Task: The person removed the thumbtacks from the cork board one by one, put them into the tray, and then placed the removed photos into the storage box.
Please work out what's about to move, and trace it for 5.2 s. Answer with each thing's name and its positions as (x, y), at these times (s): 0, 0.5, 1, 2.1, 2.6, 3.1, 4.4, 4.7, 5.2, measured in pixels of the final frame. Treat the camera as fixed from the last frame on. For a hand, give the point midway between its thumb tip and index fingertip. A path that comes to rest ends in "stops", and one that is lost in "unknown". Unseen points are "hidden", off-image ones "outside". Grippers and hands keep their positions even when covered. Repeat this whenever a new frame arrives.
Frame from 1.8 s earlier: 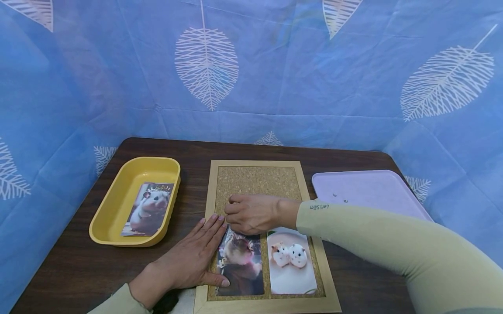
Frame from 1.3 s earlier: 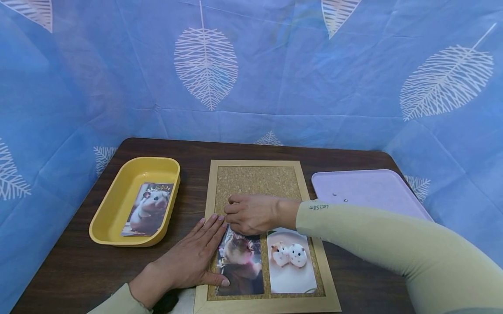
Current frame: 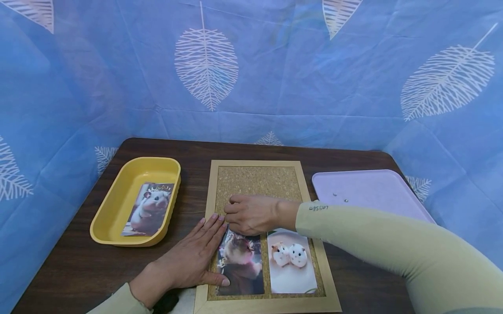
right hand: (241, 227) (243, 226) (241, 226) (244, 222) (252, 218) (269, 206) (352, 187) (361, 189) (363, 193)

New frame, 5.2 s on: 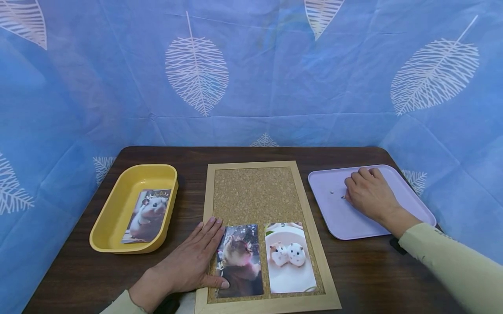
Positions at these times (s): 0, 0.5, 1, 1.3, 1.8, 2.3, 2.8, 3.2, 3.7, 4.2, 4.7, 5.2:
right hand: (358, 189) (357, 188) (351, 186) (338, 189) (301, 203) (269, 230) (258, 245) (259, 248) unknown

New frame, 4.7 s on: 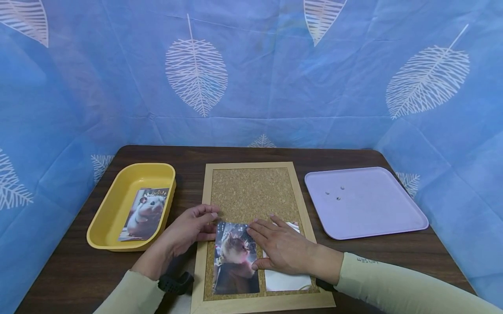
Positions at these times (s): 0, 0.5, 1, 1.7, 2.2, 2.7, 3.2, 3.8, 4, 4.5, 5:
dark brown hamster photo: (237, 257) (237, 257) (236, 257) (230, 241) (227, 235) (209, 229) (164, 216) (131, 203) (132, 205) (138, 209) (140, 211)
left hand: (225, 214) (229, 232) (230, 234) (221, 221) (219, 214) (203, 205) (160, 194) (130, 179) (132, 183) (140, 189) (142, 191)

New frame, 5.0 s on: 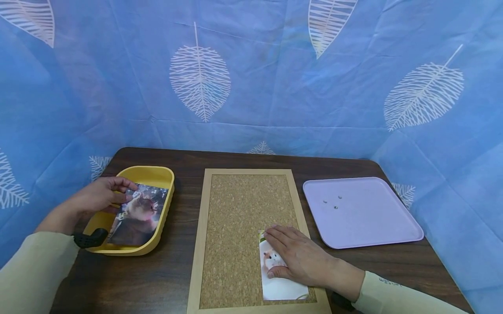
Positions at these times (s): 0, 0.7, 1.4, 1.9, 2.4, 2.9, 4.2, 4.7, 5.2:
left hand: (141, 194) (142, 195) (139, 202) (145, 195) (200, 202) (254, 232) (274, 253) (274, 255) unknown

